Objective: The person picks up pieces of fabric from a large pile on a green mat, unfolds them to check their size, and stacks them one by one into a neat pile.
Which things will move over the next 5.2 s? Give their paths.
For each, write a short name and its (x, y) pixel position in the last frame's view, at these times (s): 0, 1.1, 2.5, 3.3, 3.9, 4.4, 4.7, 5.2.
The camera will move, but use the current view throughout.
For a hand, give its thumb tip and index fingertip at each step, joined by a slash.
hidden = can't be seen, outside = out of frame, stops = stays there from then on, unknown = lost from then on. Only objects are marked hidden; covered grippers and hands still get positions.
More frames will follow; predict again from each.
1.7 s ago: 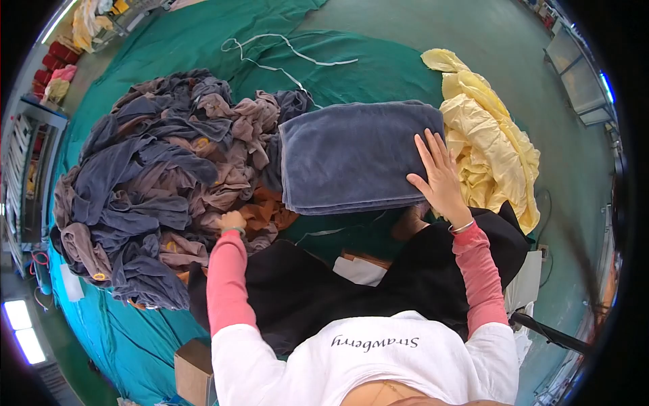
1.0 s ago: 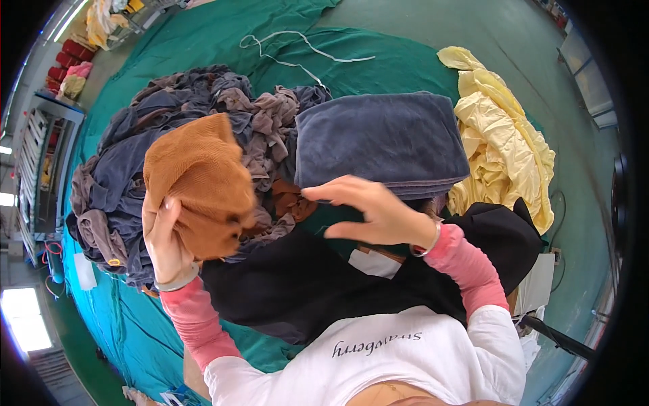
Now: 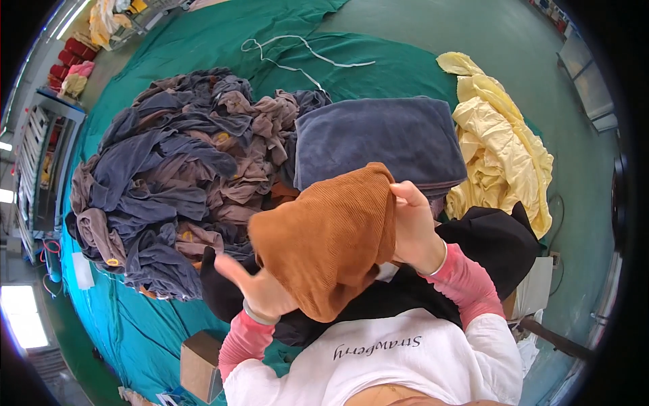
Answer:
orange-brown towel with yellow lettering: (327, 239) (400, 37) (374, 132) (372, 143) (372, 143) (374, 121) (370, 104) (392, 68)
left hand: (228, 263)/(296, 224) outside (298, 141)/(287, 109) (305, 178)/(309, 150) (299, 176)/(305, 148) (269, 139)/(275, 102) (246, 81)/(254, 44) (291, 98)/(301, 76)

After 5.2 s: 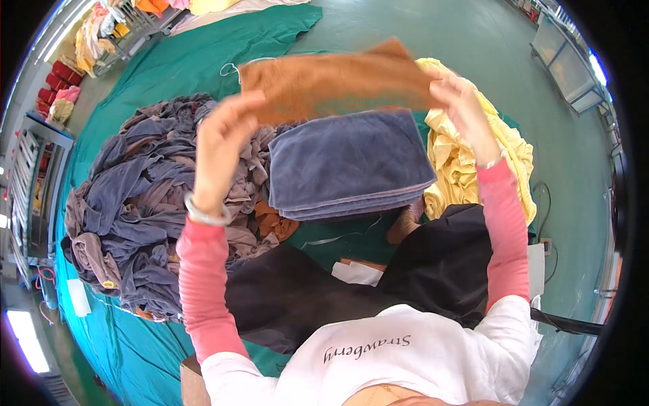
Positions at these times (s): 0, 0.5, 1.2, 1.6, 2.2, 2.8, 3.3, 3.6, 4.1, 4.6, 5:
orange-brown towel with yellow lettering: (340, 86) (338, 159) stops
mauve towel with logo: hidden hidden (244, 233) (253, 226) (233, 194) (251, 243) (254, 240) (201, 230) (246, 217) (293, 170) (248, 138)
crumpled orange towel: (273, 222) (273, 222) (273, 222) (270, 215) (209, 146) (253, 223) stops
left hand: (254, 126)/(261, 104) (321, 160)/(314, 133) (262, 210)/(250, 206) (274, 236)/(270, 234) (196, 172)/(195, 169) (246, 239)/(244, 197) (230, 293)/(218, 223) (160, 298)/(149, 238) (138, 306)/(139, 249) (99, 197)/(136, 148) (11, 164)/(43, 106)
right hand: (434, 88)/(427, 74) (369, 135)/(373, 101) (373, 156)/(384, 124) (377, 153)/(387, 122) (371, 148)/(380, 115) (263, 247)/(266, 228) (272, 177)/(271, 165) (302, 208)/(302, 227) (385, 122)/(330, 121) (506, 79)/(439, 50) (539, 49)/(498, 22)

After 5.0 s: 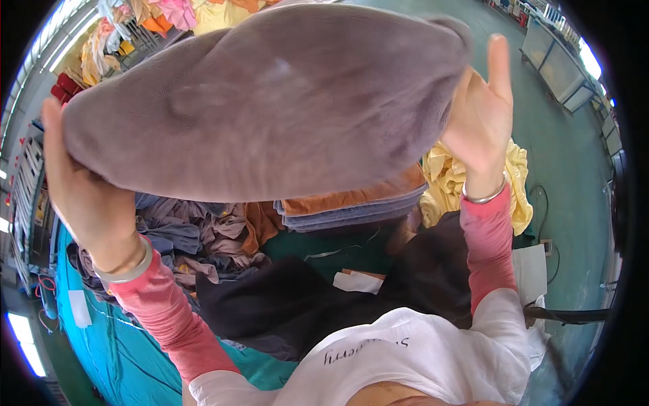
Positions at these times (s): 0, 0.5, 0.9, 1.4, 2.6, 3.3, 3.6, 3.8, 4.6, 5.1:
mauve towel with logo: (279, 112) (312, 93) (333, 52) (350, 188) (337, 85) (351, 165) (355, 166) (355, 173) (346, 180) (346, 180)
left hand: (51, 134)/(89, 93) (158, 67)/(154, 58) (184, 150)/(185, 126) (245, 252)/(242, 244) (221, 86)/(216, 80) (255, 162)/(253, 155) (322, 175)/(303, 135) (333, 195)/(307, 144) (338, 194)/(305, 148) (185, 237)/(151, 232)
right hand: (499, 49)/(457, 33) (475, 15)/(458, 5) (524, 86)/(508, 77) (499, 167)/(487, 165) (460, 35)/(451, 35) (431, 116)/(426, 119) (387, 132)/(384, 117) (365, 140)/(354, 119) (376, 155)/(373, 121) (384, 176)/(374, 143)

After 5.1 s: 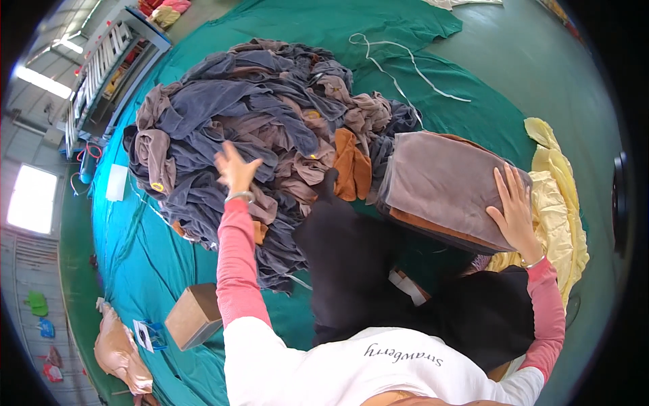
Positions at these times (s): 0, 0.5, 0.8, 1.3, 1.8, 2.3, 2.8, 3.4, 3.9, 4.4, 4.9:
dark gray towel: hidden hidden hidden hidden (242, 160) (279, 188) (317, 191) (338, 62) (469, 84) (484, 106) (489, 101)
navy blue towel: (208, 193) (221, 162) (245, 167) (320, 149) (317, 144) stops
left hand: (263, 161)/(228, 141) (214, 147)/(182, 167) (247, 162)/(236, 164) (302, 145)/(289, 125) (217, 155)/(215, 143) (260, 186)/(254, 182) (311, 191)/(307, 183) (304, 44)/(333, 35) (440, 56)/(467, 62) (410, 71)/(406, 65) (413, 41)/(412, 26)
right hand: (492, 208)/(500, 171) (496, 212)/(504, 173) (498, 210)/(504, 171) (494, 218)/(500, 177) (497, 215)/(501, 172) (494, 215)/(498, 172) (494, 211)/(498, 171) (495, 174)/(497, 142) (486, 112)/(474, 105) (551, 107)/(545, 104) (573, 126)/(573, 125)

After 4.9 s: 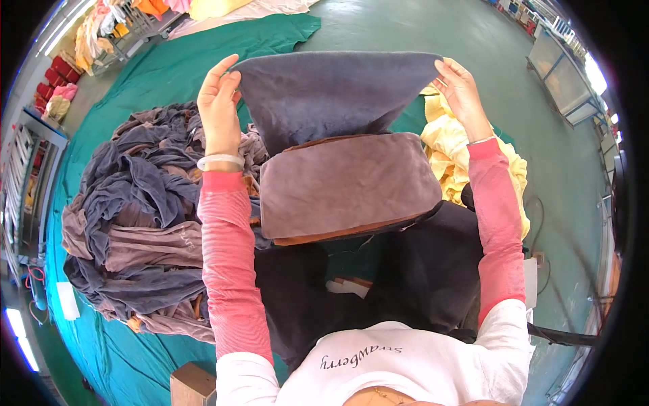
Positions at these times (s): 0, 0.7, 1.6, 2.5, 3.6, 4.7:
dark gray towel: (333, 91) (380, 208) (347, 178) (346, 186) stops
navy blue towel: (205, 202) (205, 202) (205, 202) hidden (229, 175) (329, 94)
left hand: (238, 74)/(235, 59) (256, 269)/(266, 270) (302, 191)/(293, 145) (267, 192)/(262, 175) (198, 157)/(200, 155) (323, 96)/(319, 64)
right hand: (441, 64)/(441, 62) (520, 191)/(511, 199) (416, 187)/(416, 173) (425, 183)/(430, 172) (390, 183)/(384, 144) (346, 94)/(340, 94)

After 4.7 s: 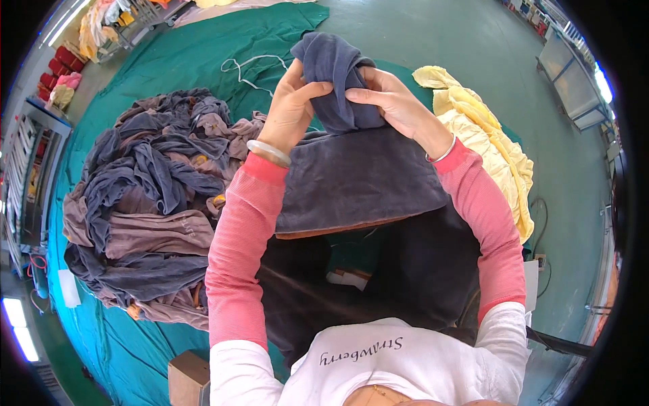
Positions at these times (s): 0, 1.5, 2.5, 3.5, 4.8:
navy blue towel: (335, 81) (364, 76) (363, 96) (371, 94) (373, 95)
left hand: (329, 84)/(326, 52) (243, 57)/(247, 33) (208, 112)/(202, 100) (224, 104)/(218, 100) (227, 103)/(223, 103)
right hand: (353, 82)/(347, 82) (428, 44)/(425, 48) (436, 70)/(439, 60) (440, 77)/(440, 70) (438, 78)/(437, 72)

